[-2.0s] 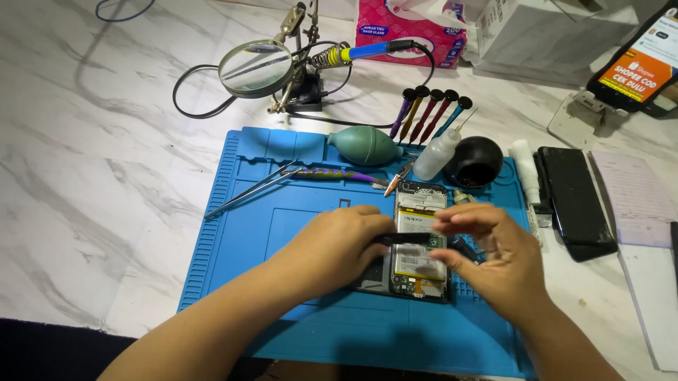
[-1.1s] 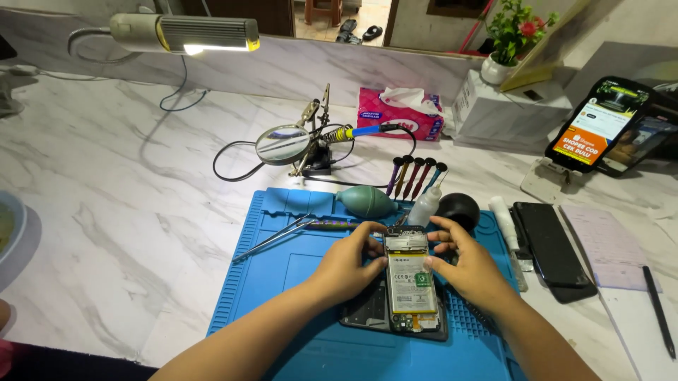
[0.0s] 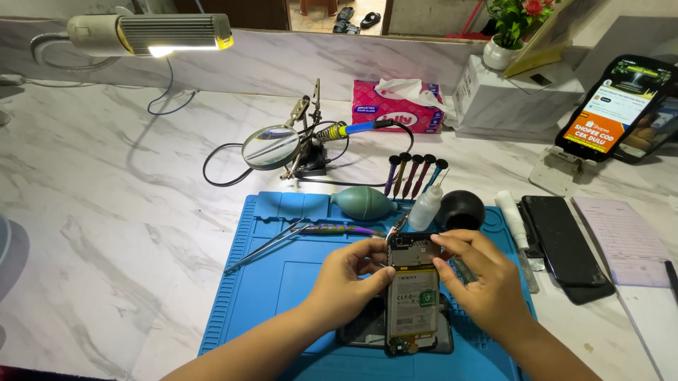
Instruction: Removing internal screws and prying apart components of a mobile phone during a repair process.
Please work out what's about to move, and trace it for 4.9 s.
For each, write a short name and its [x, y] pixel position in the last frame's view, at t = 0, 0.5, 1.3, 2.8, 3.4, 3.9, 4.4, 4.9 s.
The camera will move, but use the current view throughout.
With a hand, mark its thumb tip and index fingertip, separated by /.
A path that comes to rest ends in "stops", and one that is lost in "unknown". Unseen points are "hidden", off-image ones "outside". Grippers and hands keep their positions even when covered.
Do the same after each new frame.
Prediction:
opened Oppo phone with exposed battery: [413, 294] [417, 301] [411, 310] [426, 336] [434, 340] [433, 345] [433, 346] [431, 339]
dark ribbed precision screwdriver: hidden hidden [464, 304] [458, 279] [459, 273] [449, 275] [448, 281] [448, 267]
left hand: [394, 271]/[398, 253] [396, 274]/[402, 256] [392, 282]/[403, 246] [406, 309]/[421, 272] [411, 314]/[425, 270] [413, 317]/[426, 274] [413, 320]/[428, 279] [413, 313]/[424, 274]
right hand: [438, 262]/[432, 240] [440, 267]/[439, 257] [470, 329]/[481, 310] [437, 289]/[492, 269] [435, 295]/[485, 263] [438, 288]/[468, 262] [430, 301]/[466, 267] [443, 280]/[463, 244]

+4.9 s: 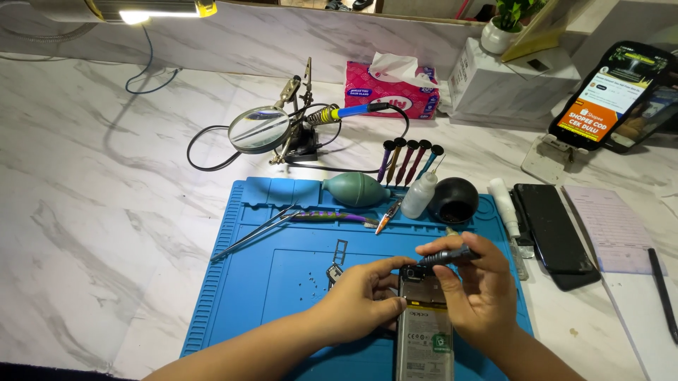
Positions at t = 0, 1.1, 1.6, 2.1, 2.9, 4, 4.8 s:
dark ribbed precision screwdriver: [447, 256] [449, 261] [447, 250] [454, 256] [448, 253] [445, 236] [448, 235]
left hand: [409, 302]/[419, 263] [409, 307]/[422, 268] [405, 298]/[414, 258] [405, 302]/[418, 260] [403, 296]/[414, 258] [401, 288]/[407, 246] [400, 291]/[408, 248]
right hand: [441, 269]/[463, 233] [431, 273]/[467, 239] [442, 269]/[470, 225] [429, 278]/[488, 235] [435, 264]/[474, 235] [431, 249]/[472, 207] [434, 247]/[479, 208]

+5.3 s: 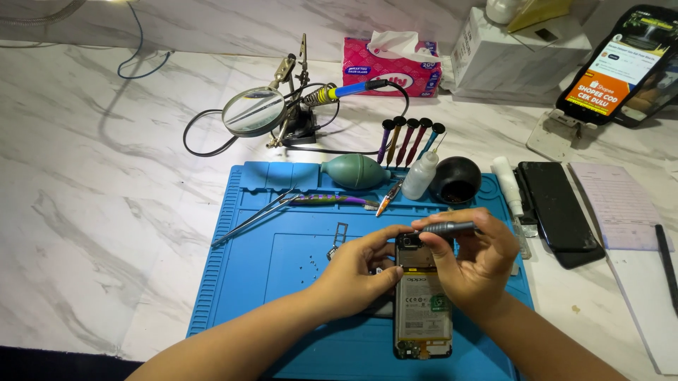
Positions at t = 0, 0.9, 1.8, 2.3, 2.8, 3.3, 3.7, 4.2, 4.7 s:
opened Oppo phone with exposed battery: [423, 295] [381, 274] [349, 262] [355, 269] [352, 277] [355, 260] [346, 270] [344, 270] [343, 275]
dark ribbed precision screwdriver: [447, 228] [496, 193] [428, 242] [428, 239] [434, 244] [427, 253] [425, 245] [431, 246] [425, 246]
left hand: [402, 269]/[418, 231] [368, 227]/[366, 223] [355, 204]/[387, 214] [361, 214]/[396, 200] [364, 219]/[396, 197] [379, 244]/[398, 204] [379, 238]/[393, 206] [376, 234]/[389, 203] [377, 236]/[399, 211]
right hand: [426, 238]/[476, 215] [526, 185]/[551, 192] [419, 245]/[409, 227] [424, 244]/[413, 225] [420, 250]/[414, 226] [428, 237]/[424, 278] [425, 236]/[431, 244] [402, 257]/[428, 245] [429, 228]/[419, 264]

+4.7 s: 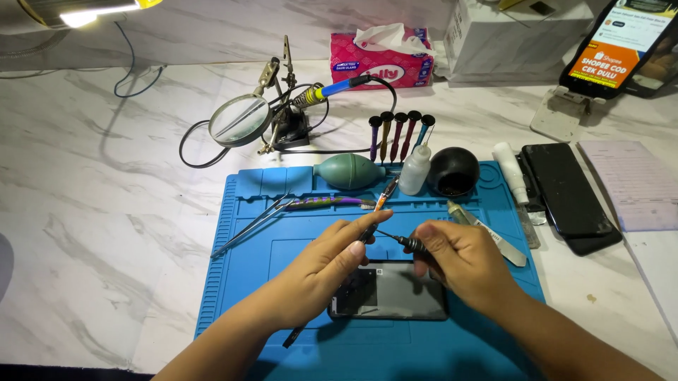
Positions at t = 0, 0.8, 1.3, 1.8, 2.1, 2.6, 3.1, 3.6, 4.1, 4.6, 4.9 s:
opened Oppo phone with exposed battery: [331, 284] [339, 266] [340, 266] [326, 278] [327, 276] [332, 269] [328, 275] [322, 276] stops
left hand: [361, 243]/[388, 212] [363, 231]/[384, 206] [366, 230]/[385, 205] [357, 233]/[382, 211] [356, 232]/[381, 206] [360, 235]/[379, 204] [358, 234]/[381, 206] [347, 228]/[376, 204] stops
right hand: [422, 227]/[416, 265] [409, 226]/[399, 245] [402, 248]/[408, 224] [411, 226]/[397, 236] [418, 217]/[397, 231] [394, 253]/[405, 220] [418, 220]/[398, 233] [406, 240]/[402, 227] [402, 243]/[396, 232] stops

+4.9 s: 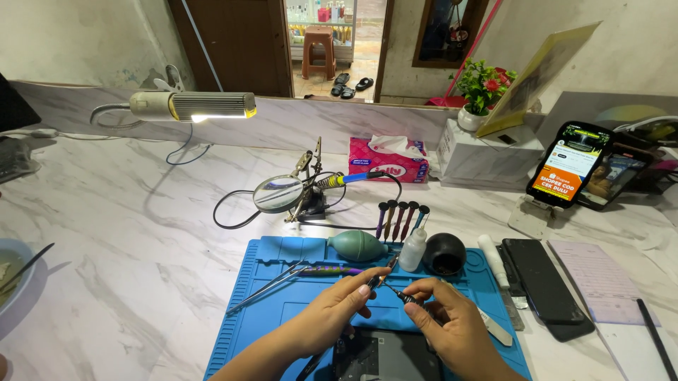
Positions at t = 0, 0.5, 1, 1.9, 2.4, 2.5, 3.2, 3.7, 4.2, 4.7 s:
opened Oppo phone with exposed battery: [337, 330] [339, 329] [338, 329] [345, 317] [344, 325] [343, 325] [364, 313] stops
dark ribbed precision screwdriver: [415, 304] [416, 305] [417, 304] [417, 306] [416, 308] [419, 304] [432, 300] [437, 300] [434, 300] [435, 307]
left hand: [366, 285]/[387, 271] [367, 287]/[387, 272] [367, 284]/[388, 271] [371, 288]/[386, 268] [374, 290]/[388, 269] [374, 287]/[390, 268] [394, 317]/[404, 282] [399, 324]/[408, 283] [405, 328]/[418, 285] [402, 326]/[411, 285]
right hand: [408, 303]/[402, 295] [408, 306]/[402, 297] [409, 305]/[403, 296] [409, 306]/[413, 285] [418, 294]/[407, 289] [410, 306]/[411, 283] [405, 305]/[418, 293] [407, 305]/[424, 295] [412, 309]/[427, 298] [415, 313]/[426, 304]

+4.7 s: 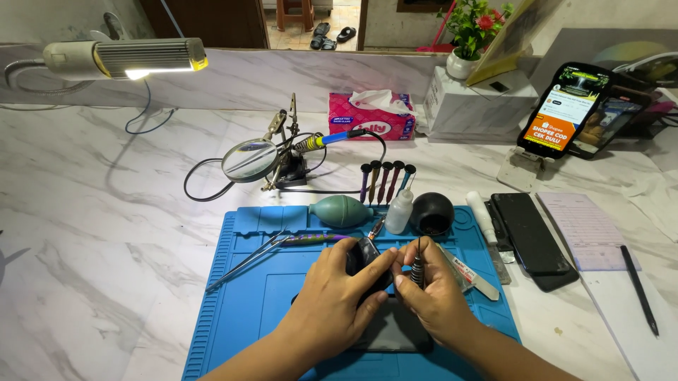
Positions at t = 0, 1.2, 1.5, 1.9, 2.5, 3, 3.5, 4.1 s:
opened Oppo phone with exposed battery: [346, 279] [384, 279] [434, 233] [420, 244] [424, 252] [408, 266] [384, 252] [367, 259]
dark ribbed precision screwdriver: [417, 271] [422, 260] [473, 221] [458, 229] [453, 231] [434, 246] [419, 249] hidden
left hand: [383, 293]/[392, 251] [322, 263]/[371, 233] [389, 344]/[395, 346] [393, 345]/[389, 348] [342, 290]/[333, 293] [324, 260]/[323, 254] [370, 281]/[375, 250] [352, 281]/[365, 235]
right hand: [397, 278]/[409, 268] [409, 269]/[402, 255] [462, 230]/[458, 226] [446, 238]/[446, 238] [438, 243]/[428, 239] [422, 259]/[407, 257] [403, 253]/[390, 240] [385, 312]/[387, 249]

